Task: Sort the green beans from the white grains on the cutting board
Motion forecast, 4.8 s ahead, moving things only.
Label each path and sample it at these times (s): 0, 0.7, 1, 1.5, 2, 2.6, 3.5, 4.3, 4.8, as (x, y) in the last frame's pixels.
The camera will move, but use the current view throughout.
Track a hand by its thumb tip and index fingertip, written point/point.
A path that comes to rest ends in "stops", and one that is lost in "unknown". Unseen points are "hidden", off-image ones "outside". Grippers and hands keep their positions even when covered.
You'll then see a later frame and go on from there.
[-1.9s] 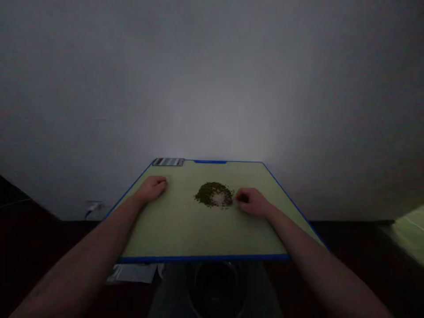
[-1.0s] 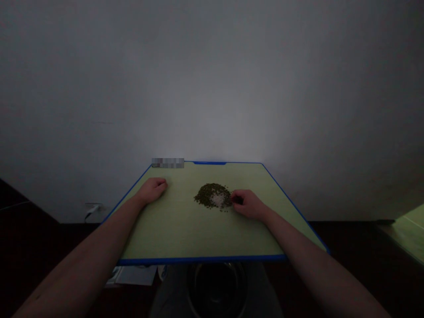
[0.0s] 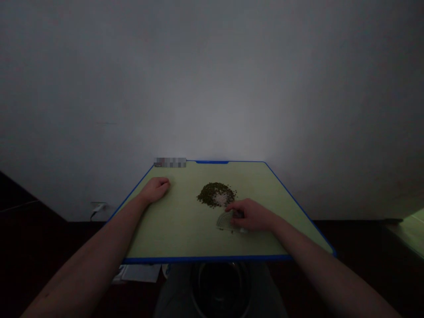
clear plastic semicircular scraper: (227, 221) (233, 225) (236, 230) (232, 241) (232, 245) (224, 221) (225, 242) (228, 246) (226, 245)
right hand: (235, 222)/(226, 214) (243, 224)/(233, 215) (246, 230)/(236, 221) (243, 240)/(232, 231) (242, 244)/(232, 234) (231, 220)/(222, 213) (233, 241)/(223, 234) stops

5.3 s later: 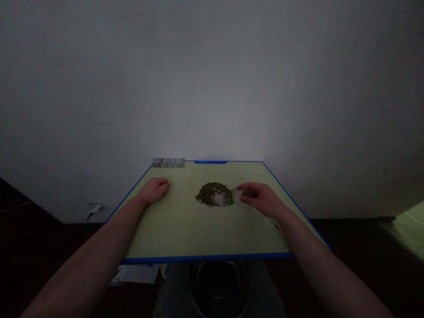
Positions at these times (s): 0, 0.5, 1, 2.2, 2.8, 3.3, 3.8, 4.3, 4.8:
clear plastic semicircular scraper: (238, 195) (236, 193) (227, 203) (227, 198) (221, 198) (219, 201) (216, 203) (215, 220) (218, 237)
right hand: (240, 199)/(236, 190) (238, 195)/(237, 191) (233, 206)/(228, 203) (230, 200)/(227, 195) (227, 199)/(222, 191) (228, 204)/(220, 198) (226, 204)/(216, 199) (225, 215)/(213, 212) (228, 232)/(217, 228)

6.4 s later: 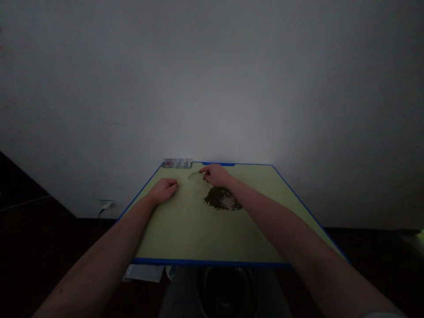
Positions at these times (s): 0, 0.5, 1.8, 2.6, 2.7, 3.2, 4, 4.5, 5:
clear plastic semicircular scraper: (197, 177) (196, 189) (208, 176) (206, 183) (205, 186) (206, 199) (201, 186) (190, 183) (204, 196)
pile of green mung beans: (219, 196) (219, 196) (219, 196) (216, 200) (216, 201) (216, 206) stops
right hand: (205, 177)/(199, 173) (205, 185)/(198, 183) (215, 175)/(207, 173) (212, 178)/(206, 177) (211, 181)/(205, 180) (211, 193)/(204, 192) (208, 181)/(202, 180) (194, 178)/(189, 179) (208, 190)/(203, 192)

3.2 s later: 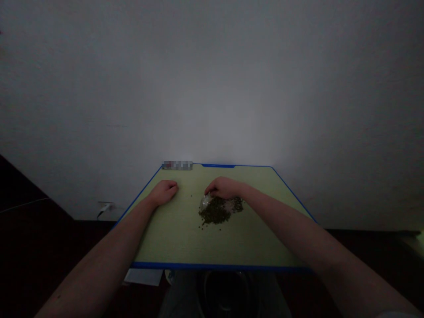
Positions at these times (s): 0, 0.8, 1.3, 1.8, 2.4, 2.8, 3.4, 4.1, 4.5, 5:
clear plastic semicircular scraper: (207, 201) (202, 188) (190, 185) (205, 198) (212, 186) (216, 173) (224, 191) (237, 183) (225, 176) (222, 185)
right hand: (212, 195)/(205, 195) (209, 183)/(203, 182) (195, 180)/(190, 181) (209, 192)/(204, 194) (220, 182)/(214, 182) (221, 171)/(218, 170) (232, 189)/(227, 190) (244, 184)/(238, 181) (232, 174)/(227, 172) (229, 181)/(223, 180)

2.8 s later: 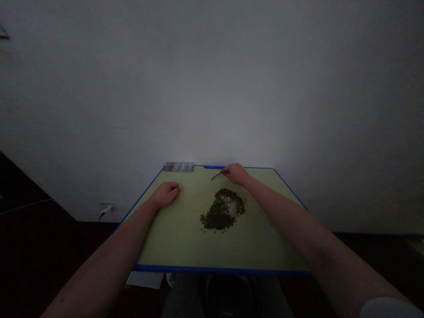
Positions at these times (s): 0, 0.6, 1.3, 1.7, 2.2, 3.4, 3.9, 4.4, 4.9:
clear plastic semicircular scraper: (219, 175) (227, 193) (239, 185) (228, 178) (224, 187) (239, 186) (232, 210) (240, 225) (227, 225)
right hand: (224, 173)/(220, 172) (235, 192)/(230, 192) (247, 186)/(241, 183) (235, 176)/(230, 174) (232, 183)/(225, 182) (246, 185)/(240, 183) (243, 209)/(233, 206) (251, 223)/(240, 221) (236, 224)/(225, 221)

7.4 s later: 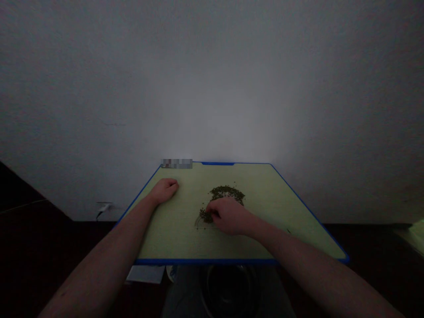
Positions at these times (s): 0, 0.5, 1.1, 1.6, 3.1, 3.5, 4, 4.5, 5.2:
clear plastic semicircular scraper: (204, 219) (183, 228) (201, 243) (221, 247) (245, 212) (247, 213) (246, 214) (243, 209) (244, 210)
right hand: (216, 216)/(209, 216) (192, 215)/(184, 220) (203, 229)/(195, 233) (230, 237)/(219, 238) (255, 210)/(248, 210) (256, 210)/(249, 209) (256, 212)/(248, 211) (252, 209)/(245, 208) (253, 209)/(244, 208)

